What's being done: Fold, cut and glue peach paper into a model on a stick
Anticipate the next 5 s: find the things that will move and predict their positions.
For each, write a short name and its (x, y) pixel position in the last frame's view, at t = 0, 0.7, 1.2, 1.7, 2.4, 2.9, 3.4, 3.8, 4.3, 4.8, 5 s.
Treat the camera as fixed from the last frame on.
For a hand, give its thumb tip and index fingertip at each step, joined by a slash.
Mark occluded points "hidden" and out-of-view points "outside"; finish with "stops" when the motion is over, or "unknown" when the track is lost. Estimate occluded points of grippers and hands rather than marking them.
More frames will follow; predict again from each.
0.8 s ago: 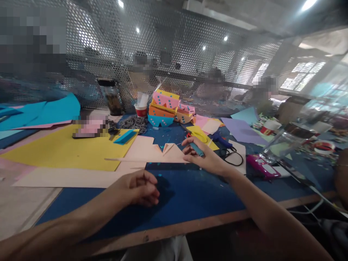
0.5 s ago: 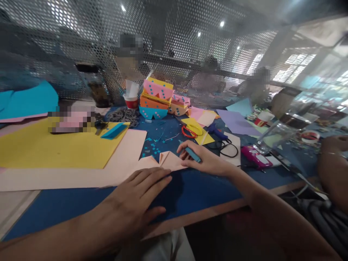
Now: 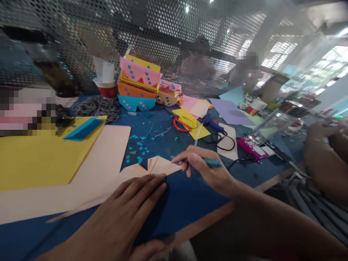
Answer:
folded peach paper glasses: (148, 170) (148, 171) (148, 171) (148, 171) (148, 172) (147, 173) (144, 174) (154, 163) stops
blue pen: (207, 162) (198, 166) (196, 168) (195, 168) (195, 170) (191, 174) (192, 193) (134, 191) (132, 195) stops
left hand: (164, 236)/(168, 188) (153, 232)/(165, 193) (155, 228)/(167, 191) (154, 229)/(166, 192) (161, 237)/(168, 189) (132, 258)/(143, 209) outside/(143, 217) outside/(130, 224) outside/(126, 227) outside/(125, 227) outside/(126, 227)
right hand: (184, 156)/(173, 160) (176, 164)/(183, 171) (175, 166)/(180, 171) (174, 167)/(180, 173) (182, 165)/(175, 164) (181, 169)/(175, 167) (175, 178)/(162, 170) (101, 188)/(110, 194) (106, 192)/(116, 198) stops

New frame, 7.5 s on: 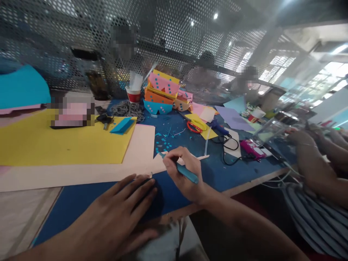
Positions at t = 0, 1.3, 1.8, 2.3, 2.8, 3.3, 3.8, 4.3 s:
folded peach paper glasses: (162, 164) (173, 160) stops
blue pen: (181, 169) (196, 127) (191, 123) (190, 124) (190, 125) (189, 126) (189, 123) (190, 123)
small translucent pen cap: (154, 117) hidden (171, 116) (175, 120) (176, 122) (178, 124) (180, 122) (181, 122)
left hand: (160, 226)/(159, 191) (159, 118)/(157, 113) (170, 117)/(168, 117) (174, 122)/(173, 120) (175, 124)/(174, 122) (175, 125)/(175, 124) (177, 126)/(176, 123) (180, 125)/(178, 122)
right hand: (165, 160)/(166, 162) (187, 123)/(182, 121) (187, 122)/(183, 119) (188, 121)/(183, 122) (186, 121)/(182, 124) (188, 120)/(183, 125) (195, 113)/(186, 122) (195, 114)/(189, 123)

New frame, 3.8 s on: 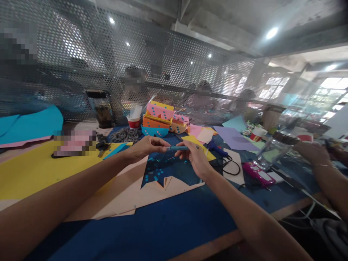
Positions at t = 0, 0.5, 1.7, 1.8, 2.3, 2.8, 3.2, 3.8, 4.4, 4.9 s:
folded peach paper glasses: (164, 189) (164, 189) (164, 189) (164, 189) (164, 189) (164, 188) (165, 187) (161, 188) (149, 185) (150, 182)
blue pen: (179, 148) (180, 148) (170, 141) (160, 137) (149, 144) stops
left hand: (168, 151)/(169, 148) (171, 150)/(171, 146) (161, 144)/(160, 144) (152, 142)/(152, 140) (156, 166)/(154, 167) (164, 176)/(164, 178) (166, 173)/(168, 177) (158, 175)/(160, 176) (147, 171)/(140, 158) (147, 173)/(139, 166)
right hand: (184, 138)/(177, 147) (184, 138)/(179, 147) (185, 135)/(180, 139) (183, 137)/(181, 141) (177, 148)/(175, 150) (178, 150)/(175, 151) (178, 149)/(176, 150) (181, 146)/(179, 147) (170, 148)/(171, 156) (155, 173)/(159, 171)

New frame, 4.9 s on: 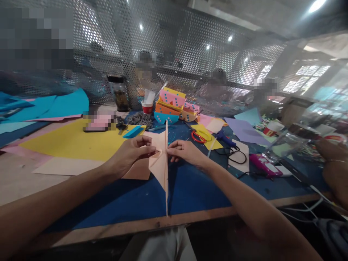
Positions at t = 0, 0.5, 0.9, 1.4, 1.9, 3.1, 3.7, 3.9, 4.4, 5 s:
folded peach paper glasses: (161, 157) (164, 159) (160, 154) (164, 161) (171, 172) (172, 171) stops
left hand: (159, 149)/(151, 143) (162, 155)/(157, 145) (159, 157)/(156, 141) (162, 162)/(159, 146) (163, 165)/(162, 154) (169, 192)/(177, 194) (169, 193)/(178, 193) (169, 193)/(178, 194) stops
right hand: (165, 151)/(168, 151) (166, 152)/(170, 145) (171, 158)/(171, 154) (177, 178)/(173, 176) (182, 188)/(177, 188) (184, 201)/(181, 199) (183, 200)/(181, 198) (183, 199)/(181, 198) (183, 201)/(180, 200) (182, 197)/(179, 198)

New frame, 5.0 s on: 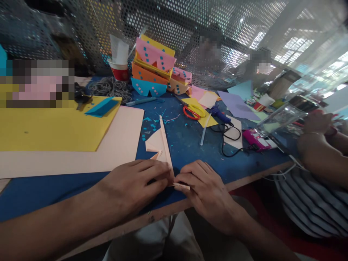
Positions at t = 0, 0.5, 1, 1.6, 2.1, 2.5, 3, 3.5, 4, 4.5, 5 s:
left hand: (160, 184)/(171, 182) (161, 182)/(171, 182) (159, 184)/(177, 177) (159, 183)/(176, 177) (160, 182)/(175, 175) (159, 183)/(174, 174) (159, 183)/(174, 174) (159, 182)/(175, 174) (159, 181)/(175, 176) (153, 181)/(174, 178) (151, 180)/(174, 176)
right hand: (177, 184)/(174, 184) (175, 175)/(176, 181) (178, 172)/(175, 179) (177, 173)/(178, 177) (177, 173)/(179, 177) (176, 172)/(178, 177) (176, 172)/(178, 177) (178, 171)/(179, 176) (177, 170)/(179, 176) (176, 173)/(179, 175) (175, 169)/(177, 170)

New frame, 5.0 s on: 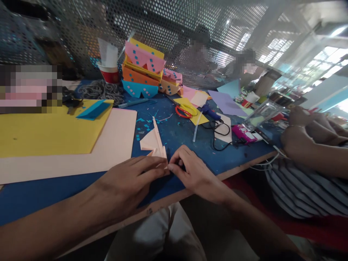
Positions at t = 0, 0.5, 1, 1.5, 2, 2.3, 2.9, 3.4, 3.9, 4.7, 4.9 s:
left hand: (147, 177)/(169, 171) (146, 175)/(165, 172) (149, 178)/(168, 175) (149, 182)/(167, 176) (148, 178)/(167, 175) (148, 177)/(167, 175) (147, 177)/(168, 173) (147, 178)/(169, 176) (149, 183)/(169, 177) (148, 179)/(166, 178) (148, 178)/(166, 177)
right hand: (170, 165)/(171, 166) (172, 182)/(171, 180) (170, 183)/(169, 179) (169, 177)/(171, 178) (167, 173)/(172, 174) (167, 171)/(171, 171) (168, 168)/(170, 169) (169, 179)/(170, 177) (171, 181)/(170, 179) (169, 175)/(172, 175) (170, 174)/(172, 173)

